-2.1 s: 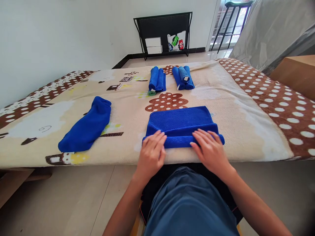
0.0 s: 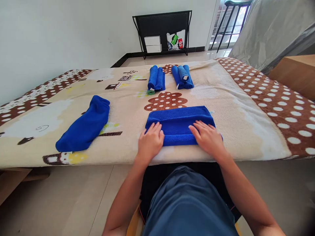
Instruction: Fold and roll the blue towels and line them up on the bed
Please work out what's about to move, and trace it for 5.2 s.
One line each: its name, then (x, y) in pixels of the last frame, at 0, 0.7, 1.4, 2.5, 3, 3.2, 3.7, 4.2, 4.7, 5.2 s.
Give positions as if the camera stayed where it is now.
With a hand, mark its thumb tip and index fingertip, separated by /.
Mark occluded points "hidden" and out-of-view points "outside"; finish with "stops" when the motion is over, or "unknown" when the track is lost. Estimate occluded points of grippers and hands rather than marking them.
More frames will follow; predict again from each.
blue towel: (181, 126) (180, 127) (179, 127) (179, 131) (179, 129) (180, 124) (180, 128) (180, 127) (180, 136) (180, 133)
left hand: (162, 132)/(163, 125) (161, 129)/(163, 123) (155, 123)/(156, 119) (161, 142)/(167, 135) (161, 132)/(159, 126) (179, 132)/(180, 124) (159, 124)/(159, 118) (155, 144)/(161, 132) (150, 147)/(155, 146) (168, 146)/(173, 132)
right hand: (190, 129)/(191, 126) (196, 122)/(196, 121) (200, 119)/(202, 116) (205, 138)/(199, 130) (200, 128)/(199, 124) (183, 131)/(178, 126) (203, 121)/(201, 115) (211, 138)/(205, 128) (218, 142)/(210, 136) (194, 146)/(188, 132)

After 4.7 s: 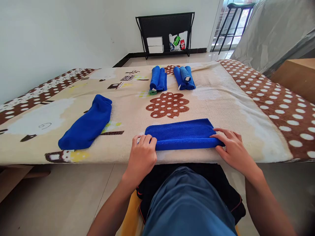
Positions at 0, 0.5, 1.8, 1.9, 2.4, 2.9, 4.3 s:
blue towel: (182, 136) (182, 134) (181, 138) (181, 138) (180, 132) (181, 131) (178, 100)
left hand: (152, 147)/(157, 145) (169, 146)/(174, 132) (151, 146)/(157, 140) (151, 146)/(158, 139) (174, 139)/(176, 126) (158, 139)/(159, 128) (187, 150)/(183, 140)
right hand: (220, 143)/(211, 137) (196, 146)/(190, 132) (213, 143)/(205, 135) (212, 142)/(204, 133) (190, 139)/(186, 124) (207, 136)/(204, 124) outside/(244, 19)

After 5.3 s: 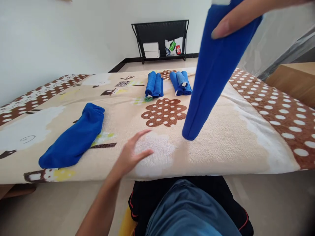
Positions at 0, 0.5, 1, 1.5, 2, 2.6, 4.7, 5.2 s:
blue towel: (77, 138) (81, 133) (84, 128) (142, 127) (146, 125) (148, 127) (173, 132) (178, 133)

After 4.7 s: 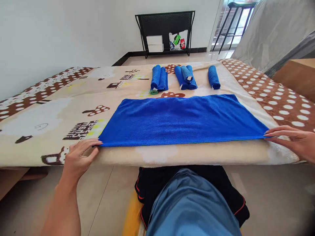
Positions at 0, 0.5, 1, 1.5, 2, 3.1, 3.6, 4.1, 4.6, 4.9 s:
left hand: (97, 147)/(103, 145) (96, 152)/(100, 151) (99, 152)/(105, 149) (172, 136)/(172, 123) (157, 130)/(155, 115) (168, 108)/(167, 102) (172, 105)/(170, 98) (130, 108)/(126, 104) (175, 106)/(174, 99) (161, 106)/(159, 100)

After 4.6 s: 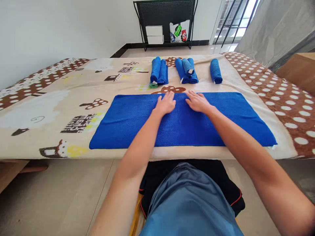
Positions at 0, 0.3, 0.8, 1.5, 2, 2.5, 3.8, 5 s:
left hand: (174, 100)/(173, 93) (160, 100)/(158, 94) (128, 101)/(124, 97) (146, 126)/(147, 116) (112, 135)/(110, 124) (180, 124)/(182, 109) (127, 100)/(121, 97) (178, 94)/(177, 93)
right hand: (186, 100)/(185, 93) (197, 99)/(197, 93) (232, 97)/(233, 94) (235, 120)/(232, 110) (258, 126)/(254, 114) (180, 127)/(173, 112) (234, 95)/(236, 94) (185, 148)/(179, 141)

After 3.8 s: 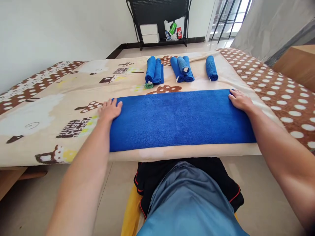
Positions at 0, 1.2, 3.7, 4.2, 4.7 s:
blue towel: (176, 119) (177, 119) (180, 96) (178, 126) (178, 126)
left hand: (122, 102)/(117, 99) (174, 94)/(173, 93) (119, 131)/(120, 132) (133, 164)/(136, 165) (138, 162)/(140, 163)
right hand: (229, 92)/(232, 91) (182, 148)/(176, 141) (246, 109)/(244, 106) (232, 157)/(229, 156) (227, 156)/(234, 160)

